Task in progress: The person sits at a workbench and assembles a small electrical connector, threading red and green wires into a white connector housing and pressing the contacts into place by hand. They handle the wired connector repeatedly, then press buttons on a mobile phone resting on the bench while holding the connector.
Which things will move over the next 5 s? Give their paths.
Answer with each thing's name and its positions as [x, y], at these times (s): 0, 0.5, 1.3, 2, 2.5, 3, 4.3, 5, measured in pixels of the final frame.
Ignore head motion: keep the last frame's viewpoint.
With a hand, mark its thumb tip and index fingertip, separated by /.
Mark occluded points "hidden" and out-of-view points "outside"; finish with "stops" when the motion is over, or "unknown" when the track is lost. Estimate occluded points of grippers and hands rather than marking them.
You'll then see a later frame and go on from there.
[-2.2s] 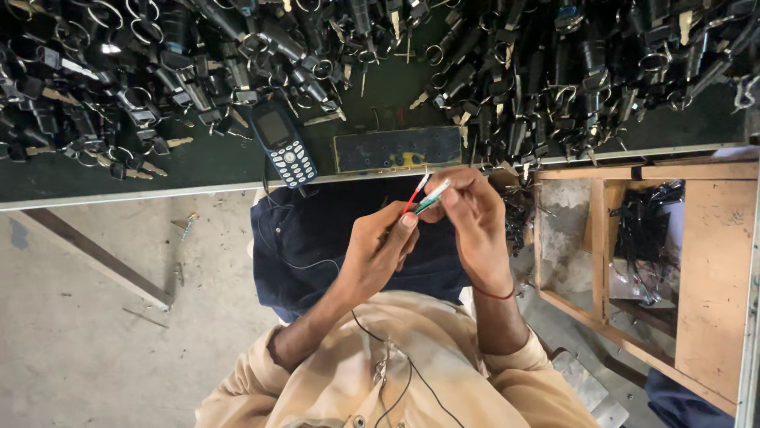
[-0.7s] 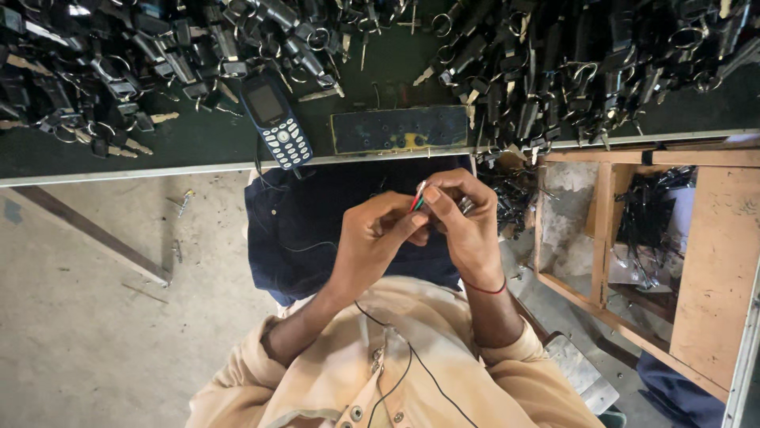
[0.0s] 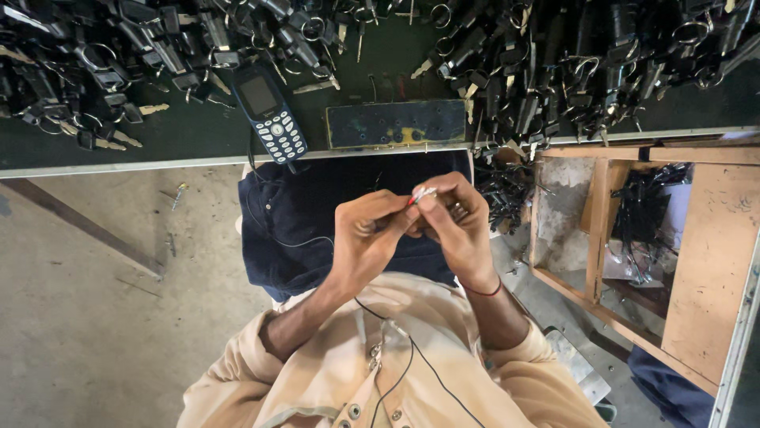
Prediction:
black ignition switch with wired white connector: [414, 201] [411, 203] [421, 214] [396, 188] [402, 184] [404, 178] [402, 192] [399, 186]
left hand: [417, 211]/[420, 208] [414, 213]/[420, 213] [411, 220]/[418, 235] [401, 172]/[403, 180] [412, 162]/[405, 172] [412, 158]/[412, 160] [396, 163]/[394, 167] [390, 155]/[387, 164]
right hand: [431, 198]/[426, 194] [425, 201]/[427, 204] [429, 208]/[413, 192] [434, 189]/[428, 165] [441, 175]/[433, 161] [419, 157]/[410, 166] [404, 152]/[399, 159] [404, 151]/[398, 153]

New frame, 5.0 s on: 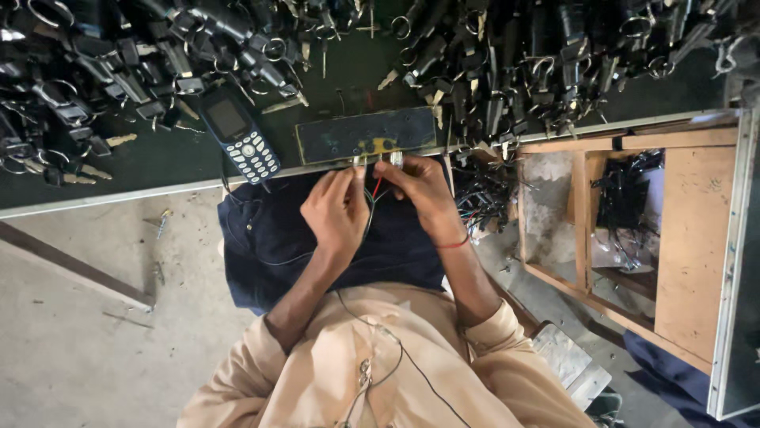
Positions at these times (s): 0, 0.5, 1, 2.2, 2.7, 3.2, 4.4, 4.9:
black ignition switch with wired white connector: [374, 196] [372, 201] [365, 204] [382, 239] [388, 236] [380, 237] hidden hidden
black-headed keys on a ring: hidden hidden hidden [452, 254] [469, 202] [457, 212] hidden hidden
left hand: [362, 166]/[359, 175] [357, 170]/[353, 183] [355, 157]/[361, 169] [424, 276]/[407, 255] [426, 261]/[417, 231] [410, 258]/[403, 231] outside [59, 122]/outside
right hand: [375, 161]/[371, 164] [378, 163]/[374, 166] [380, 188]/[364, 195] [452, 254]/[448, 238] [469, 208]/[468, 189] [445, 211]/[449, 195] [561, 192]/[551, 168] outside/[701, 14]

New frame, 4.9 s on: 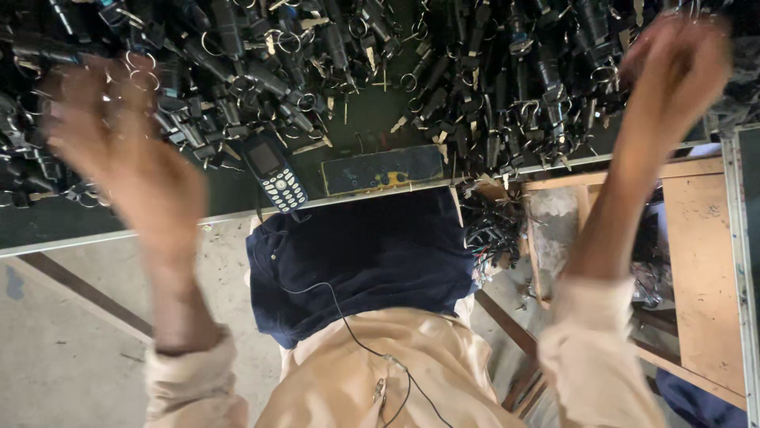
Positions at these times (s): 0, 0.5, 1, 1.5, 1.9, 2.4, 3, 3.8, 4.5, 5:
black ignition switch with wired white connector: hidden hidden [388, 184] [394, 217] [392, 218] [394, 227] [378, 236] [372, 234] [374, 237] [387, 252]
left hand: [148, 158]/[150, 72] [384, 251]/[399, 233] [390, 202]/[401, 198] [383, 222]/[409, 240] [379, 220]/[379, 212] [404, 239]/[388, 216] [393, 228]/[395, 221] [385, 232]/[392, 226] [389, 236]/[396, 235] [403, 253]/[399, 258]

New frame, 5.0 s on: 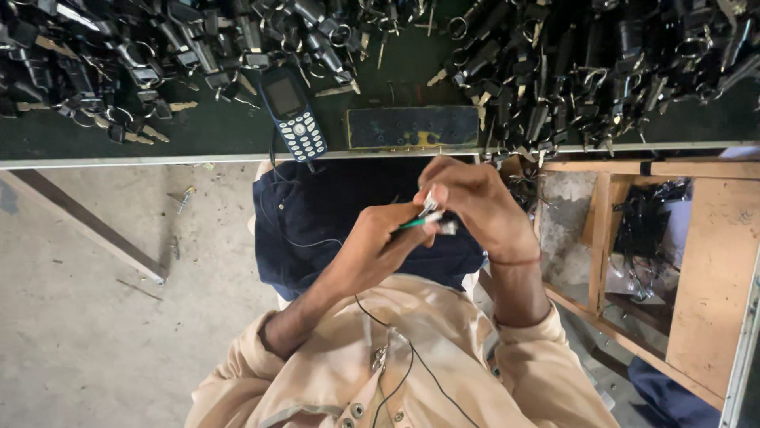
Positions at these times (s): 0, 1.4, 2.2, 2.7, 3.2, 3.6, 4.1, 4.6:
black ignition switch with wired white connector: [414, 221] [403, 185] [420, 201] [422, 200] [426, 198] [424, 194] stops
left hand: [432, 224]/[426, 229] [414, 181]/[420, 183] [426, 163]/[420, 173] [429, 162]/[423, 174] [434, 157]/[430, 166] [431, 155]/[428, 160] stops
right hand: [440, 193]/[425, 194] [438, 236]/[439, 226] [450, 167]/[440, 177] [446, 165]/[437, 175] [443, 165]/[435, 173] [439, 150]/[430, 158] [442, 157]/[432, 166] [443, 145]/[434, 154]

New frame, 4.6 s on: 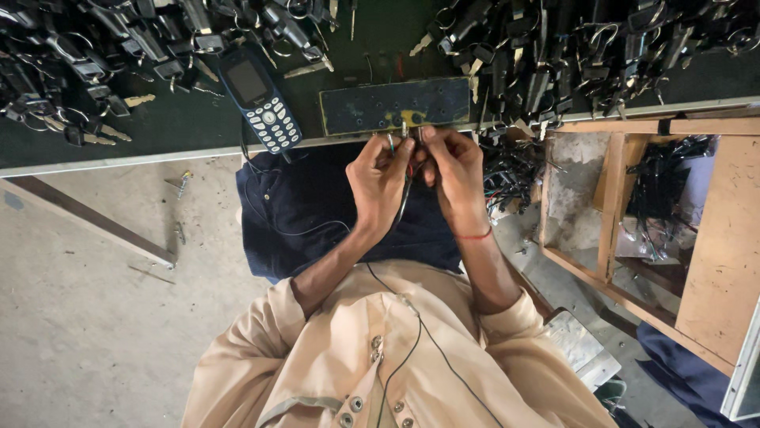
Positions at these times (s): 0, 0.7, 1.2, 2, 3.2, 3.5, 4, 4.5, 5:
black ignition switch with wired white connector: [407, 182] [402, 188] [396, 189] [388, 181] [395, 189] [417, 196] [406, 193] stops
black-headed keys on a ring: hidden hidden hidden hidden hidden [525, 158] [482, 185] [489, 189] [478, 196]
left hand: [411, 136]/[408, 141] [396, 141]/[394, 151] [383, 139]/[386, 156] [384, 130]/[390, 145] [451, 222]/[438, 204] [461, 229]/[456, 201] [451, 220]/[445, 196] [457, 225]/[451, 197] [453, 229]/[446, 203]
right hand: [428, 127]/[419, 137] [406, 137]/[401, 139] [408, 138]/[401, 141] [364, 183]/[348, 164] [678, 177]/[662, 171] [527, 180]/[534, 153] [486, 186]/[477, 160] [490, 195]/[494, 169] [476, 197]/[484, 177]

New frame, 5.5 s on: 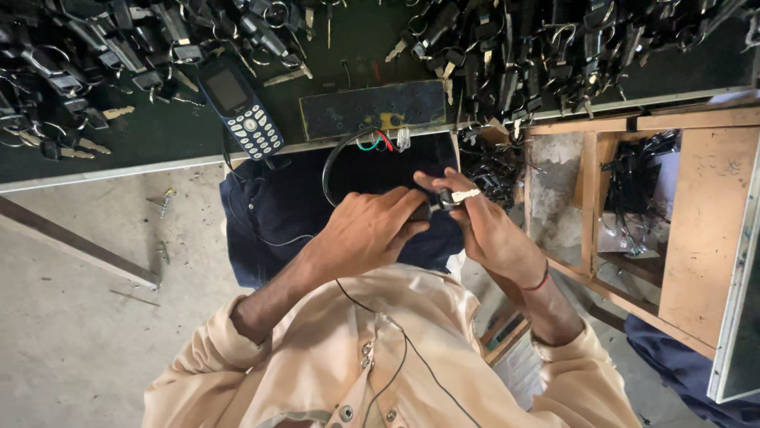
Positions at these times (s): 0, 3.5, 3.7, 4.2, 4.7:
black ignition switch with cable and keys: hidden outside [464, 29] outside outside
left hand: [424, 229]/[418, 203] [369, 165]/[374, 117] [453, 30]/outside outside [373, 4]/outside
right hand: [461, 213]/[441, 180] outside [456, 75]/[476, 20] outside outside

